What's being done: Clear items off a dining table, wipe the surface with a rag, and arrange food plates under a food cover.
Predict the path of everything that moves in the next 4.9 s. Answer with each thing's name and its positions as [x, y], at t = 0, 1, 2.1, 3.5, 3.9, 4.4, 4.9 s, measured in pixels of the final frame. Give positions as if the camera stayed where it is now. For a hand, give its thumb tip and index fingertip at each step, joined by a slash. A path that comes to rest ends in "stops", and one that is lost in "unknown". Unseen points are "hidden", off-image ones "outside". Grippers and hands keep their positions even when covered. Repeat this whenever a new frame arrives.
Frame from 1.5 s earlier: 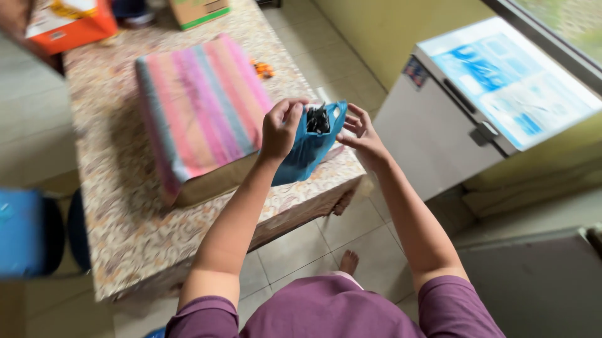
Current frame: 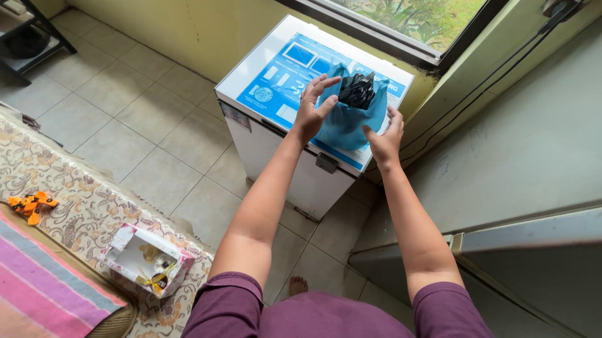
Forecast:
blue plastic bag with black contents: [350, 111] [338, 122] stops
gift box with gold ribbon: [148, 261] [165, 222] [243, 114] [216, 142] stops
orange toy robot: [32, 205] [32, 205] [32, 205] [32, 205] [32, 205] [15, 196] [39, 170]
left hand: [336, 99]/[339, 79] [159, 228]/[170, 232] [248, 140]/[247, 143] [176, 142]/[177, 143] [57, 228]/[62, 229] [30, 224]/[38, 221] [41, 187]/[49, 191]
right hand: [364, 125]/[389, 105] [201, 209]/[206, 210] [277, 139]/[282, 137] [177, 145]/[172, 134] [94, 204]/[88, 200] [53, 209]/[44, 196] [67, 154]/[60, 159]

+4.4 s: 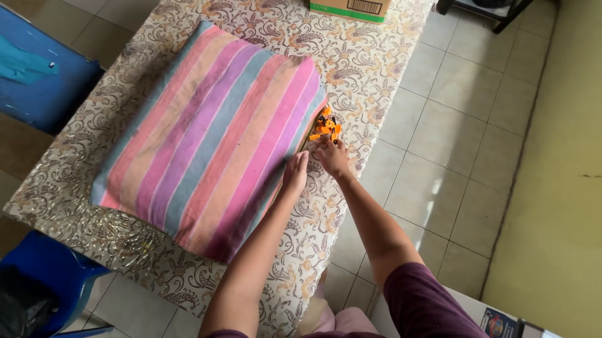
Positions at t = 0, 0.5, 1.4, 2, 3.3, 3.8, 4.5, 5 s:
orange toy robot: [326, 127] [359, 152] outside outside stops
open cardboard box: [350, 8] [350, 8] [350, 8] [350, 8] [350, 8] [347, 84] [342, 102] [366, 336]
left hand: [304, 152]/[306, 150] [339, 153]/[334, 152] outside outside [326, 81]/[311, 93] [298, 115]/[281, 119] [293, 165]/[270, 153] outside
right hand: [317, 152]/[327, 140] [374, 167]/[367, 159] outside outside [416, 85]/[404, 89] [373, 59]/[363, 63] [374, 65]/[356, 60] [319, 158]/[314, 162]

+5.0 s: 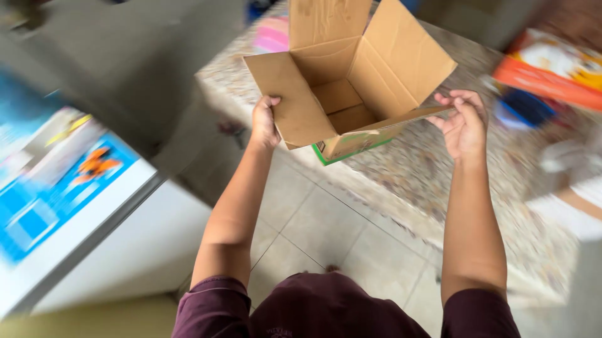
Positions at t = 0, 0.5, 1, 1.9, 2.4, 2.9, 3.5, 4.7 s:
open cardboard box: [346, 89] [149, 110] outside outside outside hidden hidden hidden
white tissue: [573, 228] [573, 228] [573, 228] [573, 228] [573, 228] [573, 228] [417, 185] [481, 156]
white and brown Roti'O bag: [574, 192] [574, 192] [574, 192] [574, 192] [574, 192] [574, 192] [574, 192] [502, 218]
left hand: [277, 98]/[284, 88] [84, 157]/[91, 139] outside outside [90, 70]/[61, 45] [345, 156]/[347, 142] [391, 167]/[396, 159] [457, 164]/[461, 167]
right hand: [457, 103]/[453, 93] [262, 61]/[264, 51] [69, 83]/[66, 76] [41, 116]/[39, 111] [186, 96]/[186, 89] [382, 192]/[382, 191] [402, 210]/[432, 220] [600, 248]/[579, 244]

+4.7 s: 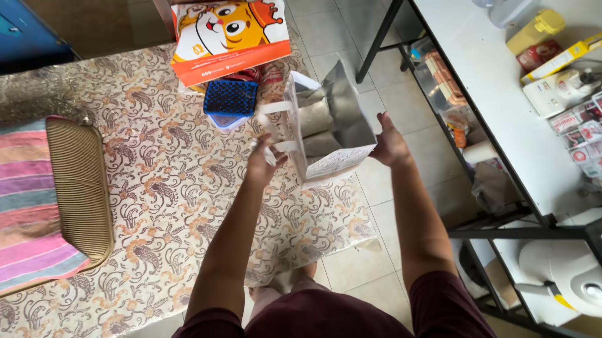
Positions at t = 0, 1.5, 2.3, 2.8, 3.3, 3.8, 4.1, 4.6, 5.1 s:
white tissue: [269, 155] [382, 93] [510, 151] [509, 138] [360, 73] [219, 121] [205, 129] [218, 104] hidden
white and brown Roti'O bag: [329, 127] [422, 163] [547, 214] [536, 212] outside stops
orange and white cartoon tiger bag: [230, 39] [230, 39] [230, 39] [230, 39] [230, 39] [230, 39] [188, 74] [189, 63] outside
left hand: [265, 138]/[270, 135] [374, 82]/[384, 84] [477, 143]/[484, 144] [474, 134]/[482, 135] [351, 76]/[356, 70] [218, 123]/[222, 121] [207, 135]/[211, 132] [220, 110]/[224, 107] [320, 117]/[320, 122]
right hand: [387, 113]/[376, 115] [537, 63]/[537, 67] outside outside [451, 54]/[457, 47] [262, 78]/[262, 79] [242, 79]/[243, 86] [252, 20]/[240, 24] outside

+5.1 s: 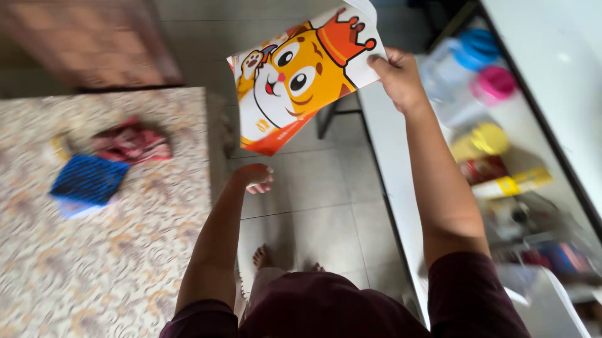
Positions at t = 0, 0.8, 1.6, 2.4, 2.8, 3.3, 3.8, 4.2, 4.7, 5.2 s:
white tissue: hidden hidden [433, 126] [400, 111] [360, 119] [341, 120] [322, 113] [220, 135] [131, 209] [119, 215]
orange and white cartoon tiger bag: [303, 77] [487, 146] [484, 171] [464, 172] [438, 111] [407, 100] [401, 103] [401, 103] [401, 103] hidden
blue and black woven pot holder: [89, 179] [89, 179] [89, 179] [89, 179] [89, 179] [89, 179] [89, 179] [89, 179] [89, 179] [31, 88]
small plastic container with blue rim: [80, 207] [80, 207] [80, 207] [80, 207] [80, 207] [80, 207] [80, 207] [80, 207] [80, 207] [68, 141]
left hand: [270, 177]/[271, 180] [436, 128]/[440, 110] [439, 130]/[446, 110] [405, 113]/[407, 101] [364, 119]/[364, 107] [346, 122]/[343, 110] [327, 114]/[322, 104] [226, 134]/[223, 126] [133, 201]/[132, 203] [130, 184]/[137, 197]
right hand: [370, 58]/[364, 60] [567, 179]/[581, 173] [571, 173]/[583, 168] [527, 135]/[524, 128] [494, 90]/[488, 82] [447, 133]/[435, 116] [409, 105]/[407, 95] [293, 96]/[288, 90] [173, 152]/[175, 150] [137, 111]/[134, 110]

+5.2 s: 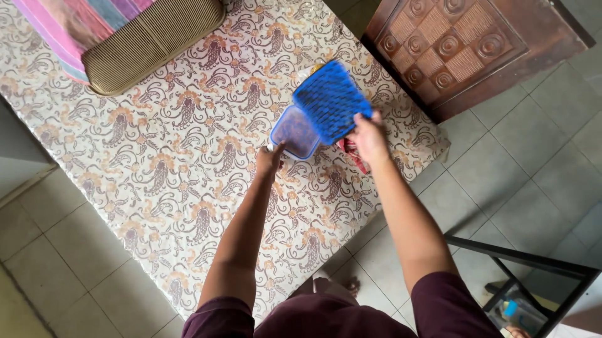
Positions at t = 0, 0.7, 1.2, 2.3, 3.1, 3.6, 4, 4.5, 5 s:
white tissue: [253, 153] [239, 144] hidden hidden hidden hidden hidden hidden hidden
blue and black woven pot holder: [332, 101] [273, 112] [263, 127] [161, 209] outside [151, 316] [207, 287] [227, 259] [255, 276]
small plastic container with blue rim: [295, 132] [259, 143] hidden hidden hidden hidden hidden hidden hidden
red striped rag: [354, 152] [354, 152] [344, 115] [269, 204] [181, 301] [184, 294] [283, 203] [283, 238] [336, 202]
left hand: [284, 140]/[276, 149] [249, 137]/[243, 142] [259, 138]/[250, 151] [158, 207]/[160, 205] outside [141, 324]/[146, 318] [200, 278]/[197, 272] [213, 251]/[213, 242] [243, 253]/[233, 252]
right hand: [356, 112]/[354, 106] [306, 125]/[301, 120] [331, 142]/[344, 117] [278, 182]/[273, 170] [206, 259]/[210, 271] [219, 249]/[216, 253] [296, 171]/[292, 177] [296, 224]/[296, 217] [351, 175]/[342, 157]

